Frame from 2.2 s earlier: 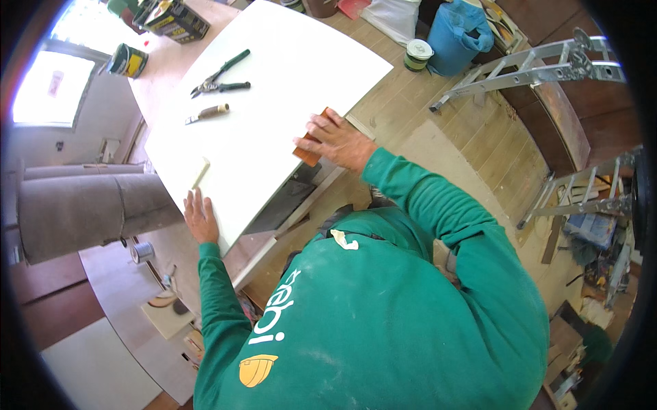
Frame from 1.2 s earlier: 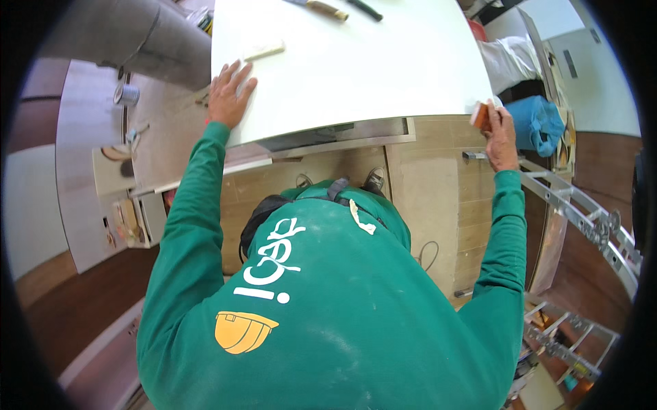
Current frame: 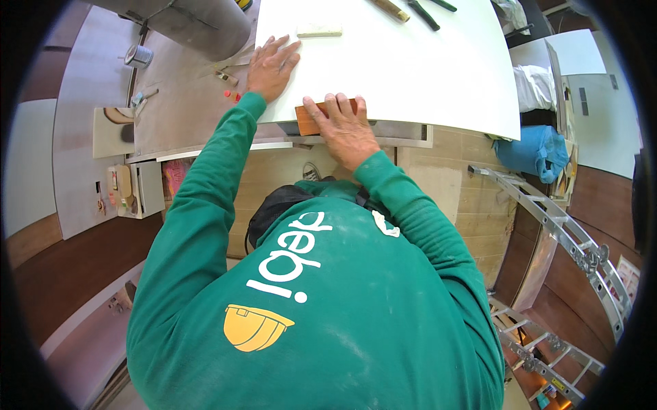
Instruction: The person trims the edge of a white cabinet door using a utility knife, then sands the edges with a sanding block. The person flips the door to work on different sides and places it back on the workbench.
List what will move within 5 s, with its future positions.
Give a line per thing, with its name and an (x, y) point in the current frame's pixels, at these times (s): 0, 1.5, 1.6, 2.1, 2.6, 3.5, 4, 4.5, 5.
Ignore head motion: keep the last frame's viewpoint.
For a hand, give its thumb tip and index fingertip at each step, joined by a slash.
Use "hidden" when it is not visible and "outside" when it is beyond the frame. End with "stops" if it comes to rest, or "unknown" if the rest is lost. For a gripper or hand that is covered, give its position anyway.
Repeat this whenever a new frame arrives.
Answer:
orange sanding block: (320, 117) (243, 135) (262, 161) (220, 150) (211, 131) stops
small cream block: (319, 30) (319, 30) (319, 30) (319, 30) (319, 30) (350, 33) (192, 101) (197, 122) (201, 103)
tin snips and wooden-handled knife: (413, 9) (413, 9) (413, 9) (413, 9) (413, 9) (434, 3) (358, 7) (246, 89) (282, 81)
left hand: (299, 57)/(299, 41) (207, 122)/(208, 114) (203, 142)/(205, 136) (213, 145)/(217, 141) (212, 137)/(214, 139) (332, 41)/(337, 25) (190, 106)/(182, 98) (196, 122)/(193, 126) (210, 139)/(206, 125)
right hand: (338, 127)/(312, 98) (254, 144)/(233, 121) (276, 168)/(256, 139) (243, 162)/(249, 141) (367, 33)/(384, 18) (431, 11)/outside (352, 25)/(371, 9) (242, 89)/(250, 92) (277, 86)/(297, 82)

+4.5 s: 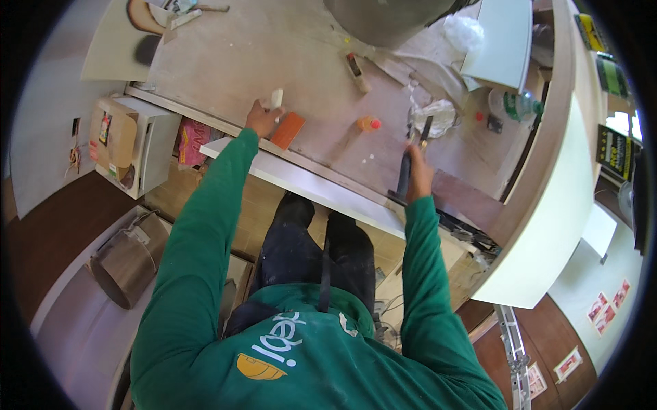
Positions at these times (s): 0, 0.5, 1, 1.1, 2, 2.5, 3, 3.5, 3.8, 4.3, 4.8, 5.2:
white cabinet door: (554, 215) (554, 215) (554, 215) (554, 215) (554, 215) (554, 215) (554, 215) (554, 215) (545, 239) (552, 236) (605, 286) (612, 275)
small cream block: (276, 99) (297, 78) stops
tin snips and wooden-handled knife: (414, 149) (408, 118) (408, 125) stops
left hand: (282, 106)/(265, 101) (322, 176)/(320, 144) (310, 199)/(322, 192) (302, 194)/(314, 189) (311, 201)/(323, 170) (447, 288)/(478, 275) (476, 292)/(505, 279) (492, 223)/(485, 192) (480, 214)/(476, 195) (483, 231)/(482, 200) unknown
right hand: (409, 144)/(407, 148) (399, 120)/(419, 129) (399, 144)/(414, 144) (396, 160)/(408, 157) (298, 275)/(309, 267) (354, 305)/(363, 299) (398, 317)/(404, 307) (461, 324)/(467, 317) (515, 314)/(525, 314) (538, 277)/(534, 274) (585, 342)/(591, 323) (589, 334)/(599, 312)

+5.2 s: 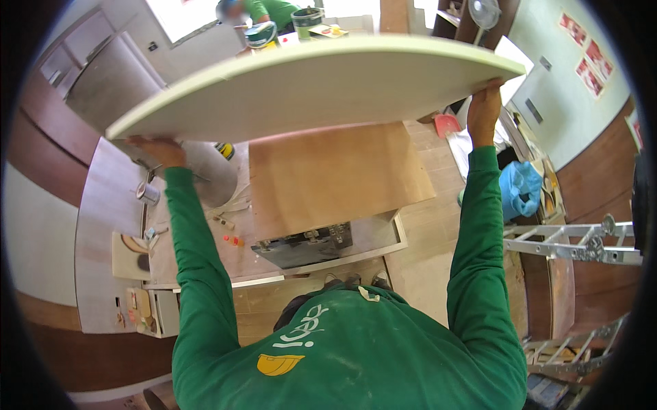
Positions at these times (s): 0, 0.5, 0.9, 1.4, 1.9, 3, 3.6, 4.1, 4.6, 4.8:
white cabinet door: (323, 87) (330, 136) (337, 146) (358, 202) (346, 212) (328, 178) stops
wooden hand plane: (224, 222) (224, 222) (224, 222) (224, 222) (224, 222) (224, 222) (224, 222) (224, 220) (209, 225) (184, 231)
left hand: (137, 139)/(141, 123) (105, 59)/(113, 62) (231, 34)/(232, 40) (317, 96)/(308, 103) (274, 261)/(259, 264) (264, 300)/(267, 296) (216, 289)/(214, 283) (227, 225)/(231, 214) (211, 231)/(211, 225) (193, 236)/(190, 231)
right hand: (509, 86)/(489, 70) (559, 108)/(543, 102) (504, 172)/(491, 170) (478, 233)/(471, 235) (466, 191)/(460, 196) (443, 289)/(442, 284) (364, 326)/(365, 328) (363, 385)/(365, 390) (332, 382)/(334, 385) (318, 381)/(320, 383)

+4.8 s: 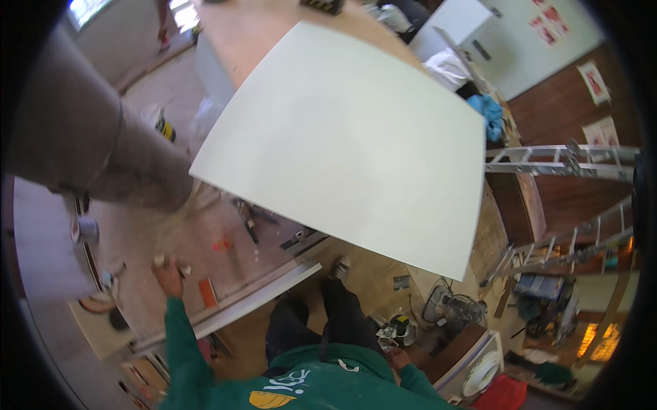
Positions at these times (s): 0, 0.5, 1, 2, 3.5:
white cabinet door: (354, 143) (354, 143) (354, 143) (345, 160) (330, 168)
wooden hand plane: (161, 262) (432, 302) (516, 251) (509, 137) (496, 96)
left hand: (176, 264)/(167, 259) (404, 290)/(392, 274) (505, 240)/(489, 228) (375, 70)/(361, 63) (353, 58)/(345, 61)
right hand: (392, 351)/(393, 351) (441, 284)/(438, 284) (495, 276)/(495, 249) (507, 146)/(495, 153) (496, 97)/(489, 104)

